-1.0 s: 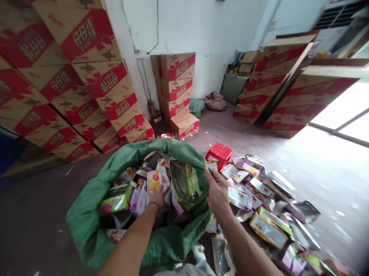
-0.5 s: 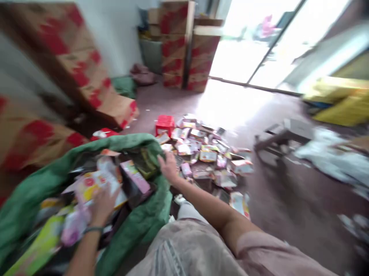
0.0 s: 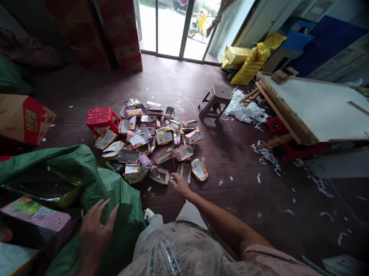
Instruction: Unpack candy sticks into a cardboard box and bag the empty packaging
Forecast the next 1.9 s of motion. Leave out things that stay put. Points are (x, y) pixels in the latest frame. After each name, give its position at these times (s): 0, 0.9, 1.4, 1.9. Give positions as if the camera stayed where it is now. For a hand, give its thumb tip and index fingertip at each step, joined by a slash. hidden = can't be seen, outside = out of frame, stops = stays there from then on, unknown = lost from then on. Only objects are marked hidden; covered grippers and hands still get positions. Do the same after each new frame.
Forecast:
yellow and white candy box: (199, 169) (196, 182) (189, 182) (182, 183)
yellow and white candy box: (164, 157) (164, 157) (163, 152) (188, 151)
left hand: (125, 202)/(119, 195) (171, 154)/(167, 151) (167, 152)/(162, 154) (189, 149)/(186, 146)
right hand: (172, 180)/(170, 175) (203, 170)/(210, 173) unknown

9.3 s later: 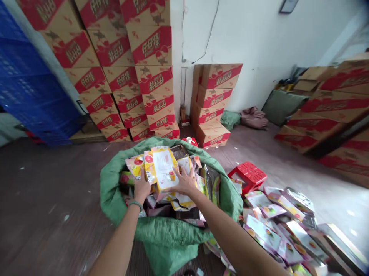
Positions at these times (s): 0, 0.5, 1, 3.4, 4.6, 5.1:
large green woven sack: (170, 203) (167, 203) (154, 191) (184, 199) stops
yellow and white candy box: (138, 166) (148, 172) (148, 172) hidden hidden hidden
yellow and white candy box: (162, 168) (164, 169) (153, 158) hidden hidden hidden
right hand: (166, 192)/(175, 167) (170, 196)/(176, 172) (150, 179)/(160, 163) unknown

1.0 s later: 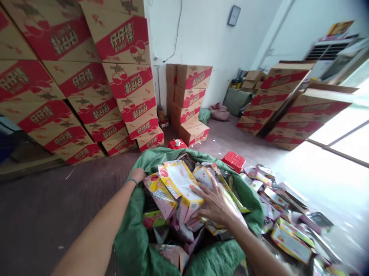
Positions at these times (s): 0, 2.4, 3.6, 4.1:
large green woven sack: (184, 219) (192, 204) stops
left hand: (148, 170)/(145, 175) outside unknown

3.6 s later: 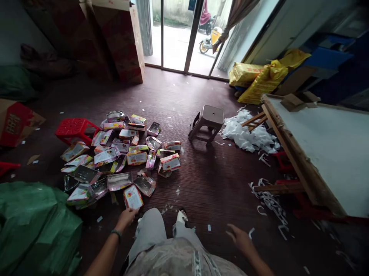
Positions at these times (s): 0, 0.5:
right hand: (226, 232)/(223, 228) (188, 148)/(187, 143)

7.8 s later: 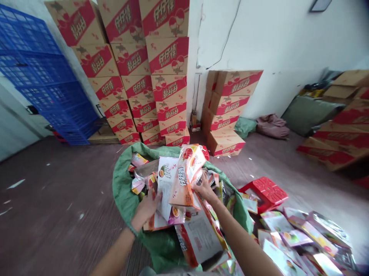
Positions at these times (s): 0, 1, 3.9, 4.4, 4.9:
large green woven sack: (176, 215) (157, 180) (170, 190) stops
orange and white candy box: (188, 175) (172, 183) hidden hidden hidden
purple and white candy box: (168, 190) (149, 188) hidden hidden hidden
left hand: (160, 192)/(154, 190) (148, 135)/(148, 139) outside outside outside
right hand: (190, 185)/(198, 166) (152, 214)/(161, 185) unknown

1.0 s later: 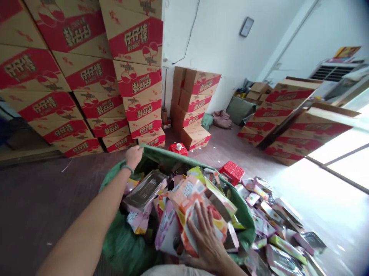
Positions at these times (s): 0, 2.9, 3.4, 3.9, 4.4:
large green woven sack: (173, 211) (160, 202) stops
left hand: (142, 149)/(142, 155) outside outside (269, 274)/(252, 269) (248, 246)/(241, 235)

